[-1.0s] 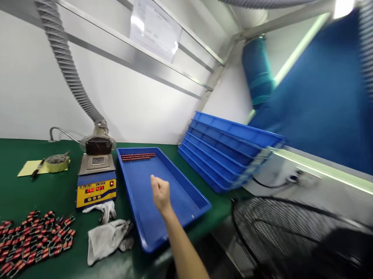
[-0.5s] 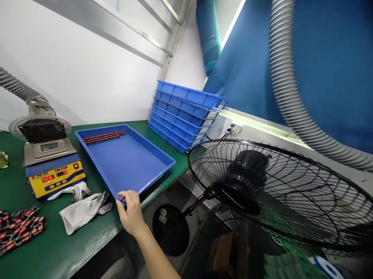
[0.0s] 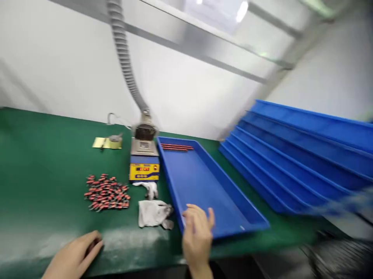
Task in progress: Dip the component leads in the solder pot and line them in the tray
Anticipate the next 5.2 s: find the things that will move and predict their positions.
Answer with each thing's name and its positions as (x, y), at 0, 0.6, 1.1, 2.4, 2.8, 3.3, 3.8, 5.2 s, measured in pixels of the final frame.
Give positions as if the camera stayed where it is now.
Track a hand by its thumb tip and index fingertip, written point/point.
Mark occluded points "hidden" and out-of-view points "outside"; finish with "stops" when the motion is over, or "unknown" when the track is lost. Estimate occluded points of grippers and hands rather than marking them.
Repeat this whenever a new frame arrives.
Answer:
red and black coil component: hidden hidden (116, 170) (134, 166) (130, 165) (130, 166) (125, 164) (119, 163)
right hand: (189, 216)/(180, 217) (143, 168)/(142, 183) (125, 164)/(122, 165) (137, 160)/(134, 166) (144, 155)/(139, 161) (136, 159)/(135, 167) (136, 159)/(135, 165) (134, 166)/(134, 170)

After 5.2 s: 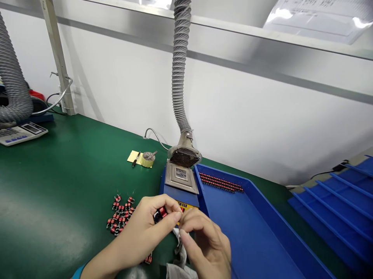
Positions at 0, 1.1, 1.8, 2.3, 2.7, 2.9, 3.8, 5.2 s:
red and black coil component: (161, 213) hidden hidden hidden hidden (164, 221) (165, 226) (167, 227)
left hand: (180, 210)/(179, 223) (181, 220)/(184, 230) (183, 220)/(185, 229) (181, 217)/(186, 229) (178, 211)/(183, 222) (178, 214)/(185, 224) (180, 217)/(187, 229) (186, 223)/(187, 239)
right hand: (180, 226)/(181, 234) (190, 218)/(187, 235) (200, 216)/(194, 241) (189, 223)/(185, 228) (191, 220)/(189, 223) (186, 221)/(184, 218) (188, 224)/(187, 221) (193, 224)/(193, 231)

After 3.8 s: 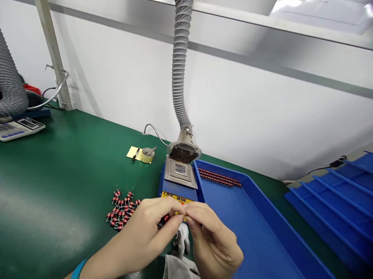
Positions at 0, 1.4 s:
left hand: (179, 211)/(185, 223) (184, 217)/(185, 232)
right hand: (186, 218)/(185, 215) (191, 218)/(191, 225)

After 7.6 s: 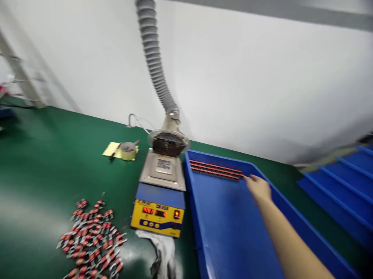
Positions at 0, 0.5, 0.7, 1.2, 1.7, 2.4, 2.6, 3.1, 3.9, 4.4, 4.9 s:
red and black coil component: hidden hidden hidden outside (60, 263) outside outside outside outside (71, 274) (56, 264)

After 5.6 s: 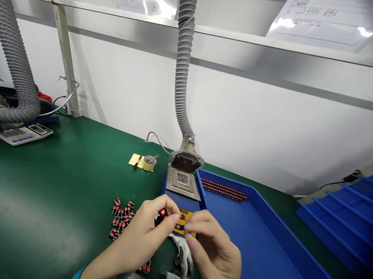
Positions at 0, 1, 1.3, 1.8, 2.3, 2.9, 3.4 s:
red and black coil component: (161, 215) hidden hidden hidden hidden (164, 229) hidden
left hand: (179, 212)/(177, 226) (178, 221)/(182, 234) (179, 219)/(184, 233) (179, 219)/(183, 234) (179, 219)/(184, 233) (179, 221)/(183, 236) (181, 225)/(185, 239)
right hand: (184, 230)/(181, 231) (200, 220)/(195, 255) (188, 229)/(182, 229) (188, 227)/(183, 226) (188, 228)/(184, 225) (186, 229)/(185, 224) (196, 220)/(192, 251)

